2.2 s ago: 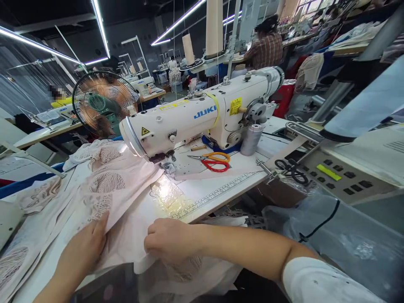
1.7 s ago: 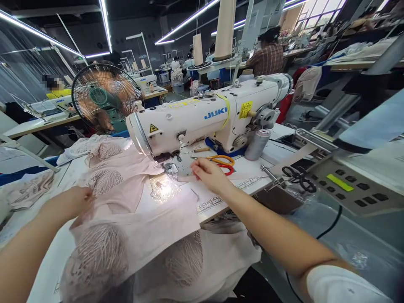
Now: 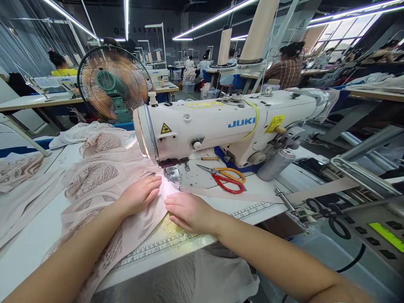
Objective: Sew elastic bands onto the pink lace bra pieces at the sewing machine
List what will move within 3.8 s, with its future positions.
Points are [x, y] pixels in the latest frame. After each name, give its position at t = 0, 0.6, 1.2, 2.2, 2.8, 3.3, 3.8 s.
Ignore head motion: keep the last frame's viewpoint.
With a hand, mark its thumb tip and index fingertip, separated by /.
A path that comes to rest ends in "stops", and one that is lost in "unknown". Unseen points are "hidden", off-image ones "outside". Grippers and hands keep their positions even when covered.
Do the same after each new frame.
pink lace bra piece: [104, 204] [108, 194] [107, 195] hidden [99, 178] [121, 161] [121, 161]
pink lace bra piece: [189, 278] [189, 278] [189, 278] [189, 278] [171, 292] outside [173, 296]
left hand: [158, 189]/[163, 183] [158, 186]/[161, 181] [151, 200]/[163, 195] unknown
right hand: [169, 218]/[166, 212] [170, 213]/[167, 206] [172, 210]/[170, 201] [221, 284]/[211, 275] [216, 257]/[210, 244] [221, 289]/[228, 298] [236, 256]/[237, 261]

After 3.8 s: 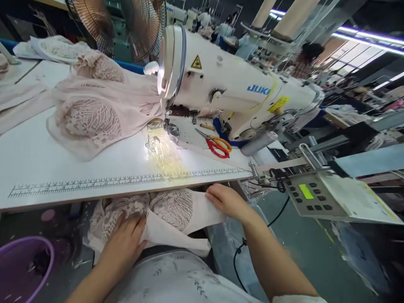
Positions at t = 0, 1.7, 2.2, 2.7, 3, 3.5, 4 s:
pink lace bra piece: [151, 217] [78, 148] [79, 141] [82, 131] [83, 130] [81, 131] [89, 128]
left hand: [142, 236]/[148, 223] [30, 126]/[26, 125] [149, 154]/[156, 149] [163, 147]/[161, 142] [165, 143]/[163, 138] [160, 140]/[160, 142] [159, 151]/[164, 148]
right hand: [208, 196]/[207, 200] [161, 147]/[158, 150] [161, 156]/[157, 155] [177, 163]/[171, 161] [175, 165]/[169, 162] [169, 165]/[164, 158] [166, 164]/[162, 155]

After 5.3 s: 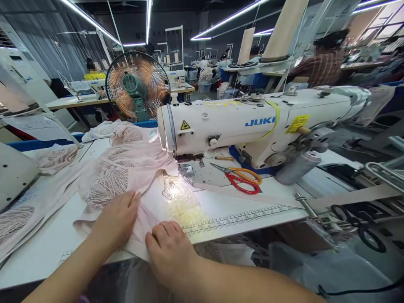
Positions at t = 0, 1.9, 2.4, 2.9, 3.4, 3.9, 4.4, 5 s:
pink lace bra piece: [110, 202] [126, 196] [123, 194] [124, 190] [123, 188] stops
left hand: [134, 208]/[140, 195] [168, 164]/[170, 166] [173, 188]/[179, 181] [175, 182]/[180, 177] [175, 180]/[178, 177] [175, 180]/[178, 176] [174, 177]/[176, 173] [173, 196]/[184, 193]
right hand: [147, 260]/[147, 238] [168, 212]/[164, 193] [176, 213]/[174, 197] [182, 207]/[179, 198] [184, 205]/[180, 197] [184, 204]/[180, 198] [184, 204]/[179, 195] [185, 202]/[181, 193]

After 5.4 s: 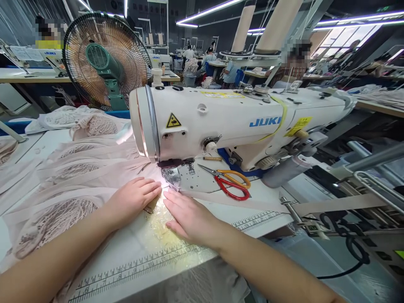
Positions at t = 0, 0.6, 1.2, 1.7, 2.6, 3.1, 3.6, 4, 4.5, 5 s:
pink lace bra piece: [76, 202] [78, 186] [79, 174] [81, 175] [100, 159] stops
pink lace bra piece: [193, 284] [193, 284] [193, 284] outside hidden outside [56, 247] [32, 237] [43, 236] [46, 229]
right hand: [165, 224]/[162, 202] [172, 252]/[162, 231] [216, 270]/[207, 248] [216, 265]/[206, 250] outside [168, 240]/[161, 228] [159, 200]/[162, 207] [174, 226]/[171, 222] [186, 242]/[178, 230] [181, 239]/[174, 222]

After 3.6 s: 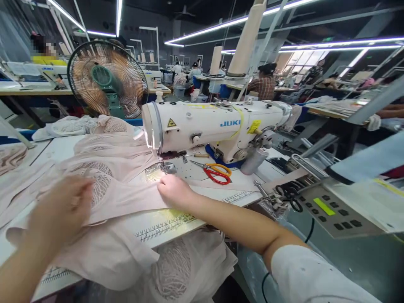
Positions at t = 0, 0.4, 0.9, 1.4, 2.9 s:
pink lace bra piece: [95, 210] [83, 199] [98, 192] [97, 190] [104, 187]
right hand: [161, 188]/[164, 194] [175, 205]/[172, 203] [184, 214]/[178, 207] [180, 213]/[174, 202] [170, 207]/[168, 196]

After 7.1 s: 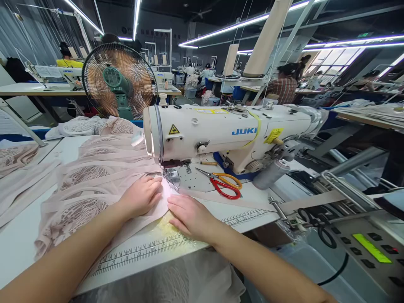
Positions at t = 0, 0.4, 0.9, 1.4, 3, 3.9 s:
pink lace bra piece: [95, 200] [93, 196] [95, 194] [93, 192] [92, 187] [96, 172]
left hand: [159, 193]/[161, 188] [161, 191]/[163, 184] [161, 190]/[163, 184] [160, 185]/[161, 179] [103, 233]/[103, 219] [97, 211]/[100, 199]
right hand: [170, 221]/[167, 211] [170, 221]/[167, 213] [171, 218]/[167, 208] [171, 218]/[168, 204] [171, 215]/[167, 207] [201, 269]/[192, 255]

